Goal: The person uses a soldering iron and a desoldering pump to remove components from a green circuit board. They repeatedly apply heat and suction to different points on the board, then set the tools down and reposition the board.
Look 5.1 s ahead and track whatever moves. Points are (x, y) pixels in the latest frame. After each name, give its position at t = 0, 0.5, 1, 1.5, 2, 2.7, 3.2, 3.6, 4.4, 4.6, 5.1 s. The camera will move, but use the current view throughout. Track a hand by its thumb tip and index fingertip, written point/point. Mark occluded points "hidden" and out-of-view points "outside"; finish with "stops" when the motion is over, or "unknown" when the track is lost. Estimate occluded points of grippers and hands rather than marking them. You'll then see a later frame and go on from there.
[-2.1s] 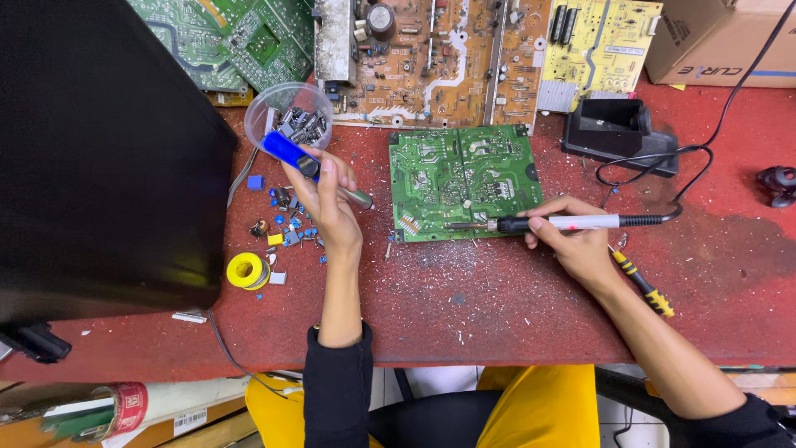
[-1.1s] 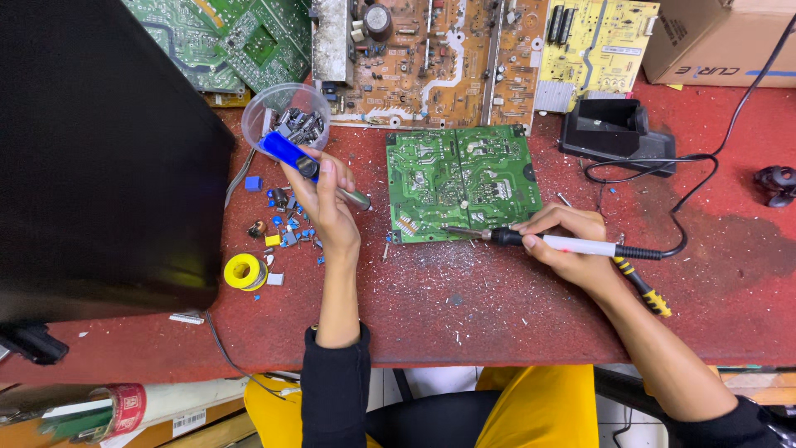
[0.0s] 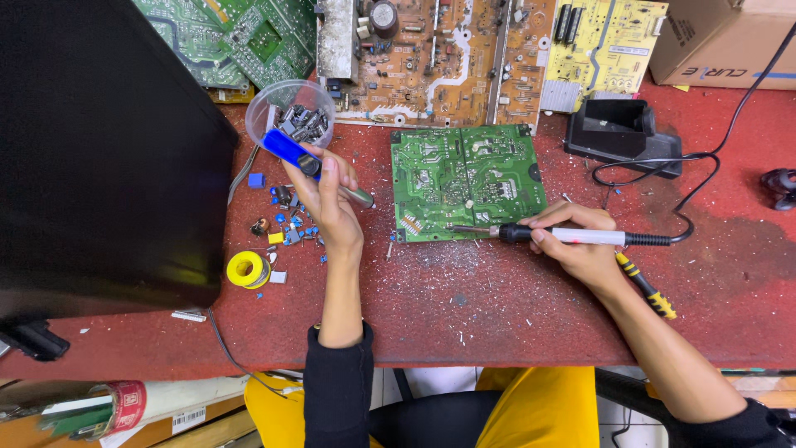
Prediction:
blue and silver desoldering pump: (317, 169) (326, 166) (381, 165) (345, 160) (322, 166) (338, 162) (372, 164) (402, 172) (312, 173) (320, 178) (327, 163)
white and black soldering iron: (558, 235) (559, 235) (559, 235) (546, 207) (518, 196) (556, 201) (557, 206) (584, 195) (561, 201) (558, 202) (555, 207)
left hand: (328, 157)/(319, 151) (330, 158)/(334, 142) (388, 162)/(393, 139) (348, 156)/(354, 131) (314, 159)/(320, 136) (333, 153)/(339, 131) (374, 163)/(380, 147) (411, 177)/(415, 157) (311, 182)/(334, 164) (295, 214)/(345, 181) (328, 169)/(317, 166)
right hand: (531, 230)/(534, 226) (528, 232)/(532, 229) (527, 231)/(531, 228) (502, 221)/(501, 216) (477, 221)/(475, 210) (515, 211)/(530, 199) (521, 212)/(534, 205) (551, 194)/(567, 187) (530, 204)/(544, 195) (528, 204)/(543, 195) (522, 209)/(538, 202)

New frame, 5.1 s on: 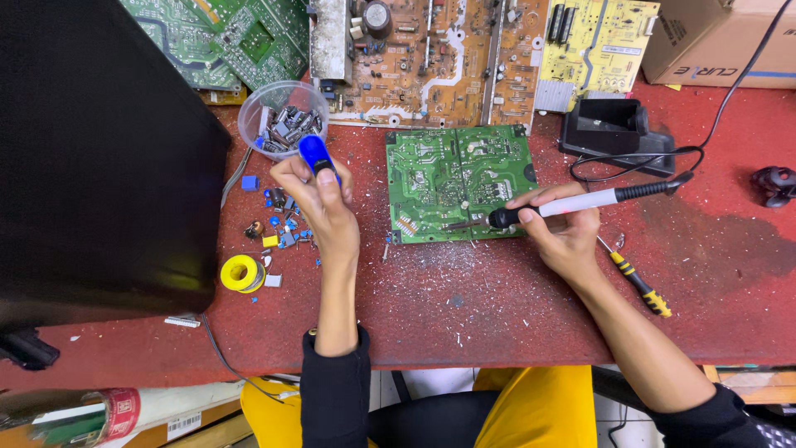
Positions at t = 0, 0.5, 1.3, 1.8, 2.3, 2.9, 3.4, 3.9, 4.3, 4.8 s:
blue and silver desoldering pump: (322, 165) (317, 169) (303, 172) stops
white and black soldering iron: (551, 208) (551, 205) (507, 170) (545, 184) (543, 188) (543, 196) (545, 195) (516, 172) (531, 201) (535, 269)
left hand: (323, 172)/(313, 169) (321, 169)/(303, 151) (308, 168)/(302, 151) (299, 166)/(295, 147) (312, 164)/(305, 146) (308, 165)/(301, 148) stops
right hand: (519, 210)/(535, 203) (523, 206)/(538, 198) (467, 191)/(474, 173) (513, 189)/(527, 180) (513, 192)/(528, 182) (508, 198)/(524, 192) (511, 196)/(525, 191) (475, 192)/(486, 183) (487, 210)/(501, 202) (493, 262)/(509, 262)

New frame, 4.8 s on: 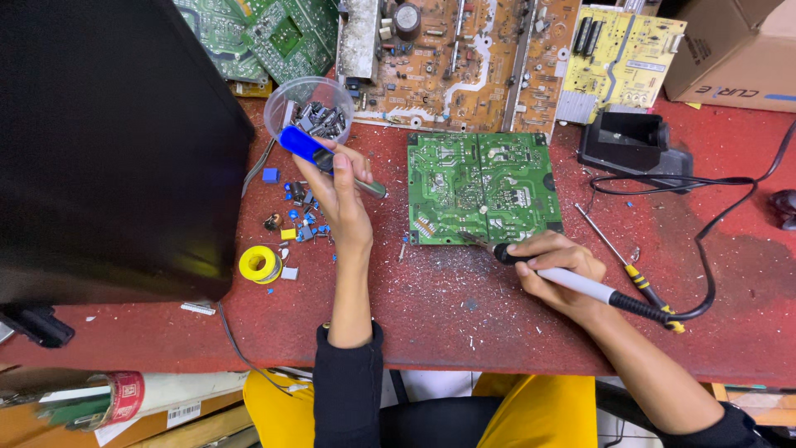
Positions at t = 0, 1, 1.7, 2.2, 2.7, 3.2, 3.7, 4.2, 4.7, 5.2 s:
blue and silver desoldering pump: (331, 163) (343, 161) (327, 163) (331, 163) (339, 164) (339, 164) (340, 164) (340, 162) (342, 161) (348, 159)
white and black soldering iron: (557, 275) (545, 290) (586, 234) (572, 235) (570, 205) (568, 198) (570, 204) (569, 206) (522, 166) (564, 205)
left hand: (338, 156)/(333, 142) (342, 155)/(354, 144) (315, 158)/(328, 144) (320, 158)/(334, 143) (332, 157)/(345, 146) (332, 158)/(345, 147) (334, 157)/(347, 146) (336, 156)/(347, 144) (333, 153)/(344, 143) (344, 150)/(355, 142)
right hand: (514, 266)/(531, 267) (505, 277)/(516, 278) (551, 225)/(569, 226) (534, 230)/(550, 228) (539, 203)/(553, 199) (546, 192)/(554, 188) (544, 199)/(555, 197) (539, 206)/(552, 201) (493, 197)/(503, 153) (531, 215)/(552, 200)

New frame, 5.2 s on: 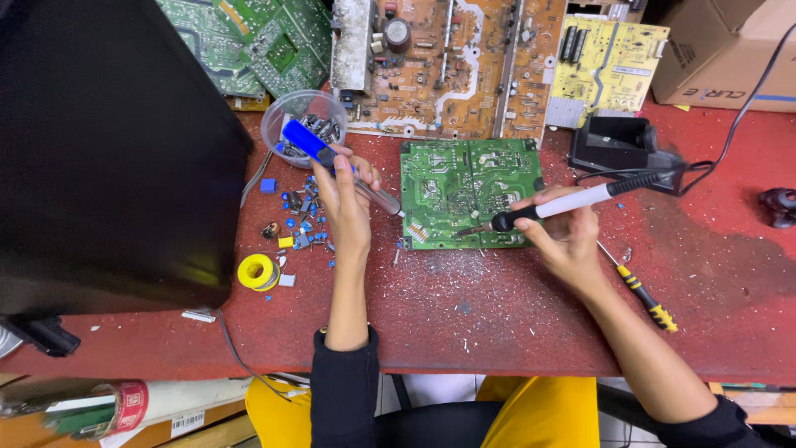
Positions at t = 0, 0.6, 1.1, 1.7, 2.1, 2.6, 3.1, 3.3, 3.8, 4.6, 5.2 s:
blue and silver desoldering pump: (341, 168) (345, 169) (372, 171) (416, 179) (431, 188) (359, 177) (365, 175) (362, 172) stops
white and black soldering iron: (551, 208) (553, 213) (555, 209) (585, 190) (579, 190) (560, 200) (553, 200) (546, 190) (546, 262) (519, 313) (512, 317)
left hand: (336, 159)/(347, 152) (342, 160)/(352, 153) (369, 168)/(379, 150) (423, 185)/(426, 161) (449, 196)/(447, 181) (380, 173)/(366, 159) stops
right hand: (519, 218)/(539, 203) (520, 226)/(539, 204) (523, 221)/(542, 198) (558, 192)/(589, 169) (552, 193)/(578, 171) (532, 206)/(551, 189) (521, 209)/(537, 194) (516, 203)/(531, 179) (507, 253)/(523, 246) (483, 298)/(491, 294) (481, 306)/(487, 298)

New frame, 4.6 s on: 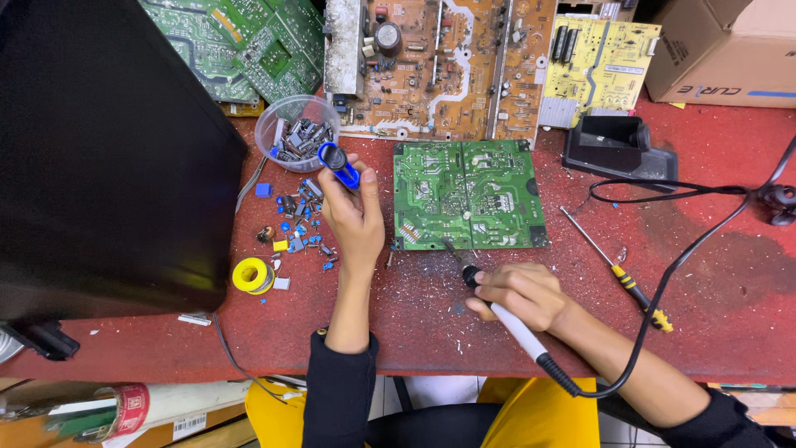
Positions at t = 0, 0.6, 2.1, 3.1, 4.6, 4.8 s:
blue and silver desoldering pump: (346, 172) (346, 172) (345, 174) (345, 197) (348, 178) (339, 180)
white and black soldering iron: (504, 314) (497, 318) (503, 314) (579, 239) (546, 213) (548, 207)
left hand: (365, 174)/(355, 161) (368, 173)/(355, 160) (365, 176)/(356, 160) (287, 180)/(338, 181) (330, 171)/(345, 158) (319, 170)/(333, 158)
right hand: (468, 299)/(477, 296) (466, 308)/(473, 300) (472, 299)/(475, 298) (546, 223)/(553, 226) (509, 221)/(536, 193) (525, 207)/(535, 199)

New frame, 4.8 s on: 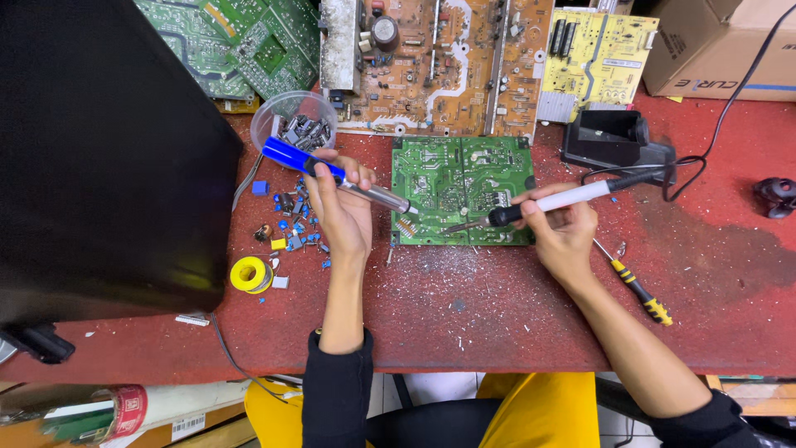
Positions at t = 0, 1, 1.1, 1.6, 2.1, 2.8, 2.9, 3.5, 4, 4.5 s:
white and black soldering iron: (549, 203) (550, 224) (551, 223) (549, 228) (548, 218) (544, 254) (546, 247) (549, 214) (544, 223) (555, 209)
right hand: (525, 203)/(536, 194) (522, 226)/(532, 215) (526, 222)/(535, 213) (521, 229)/(534, 218) (523, 221)/(534, 211) (508, 252)/(527, 246) (508, 247)/(527, 240) (520, 215)/(534, 210) (512, 222)/(532, 215) (531, 208)/(542, 204)

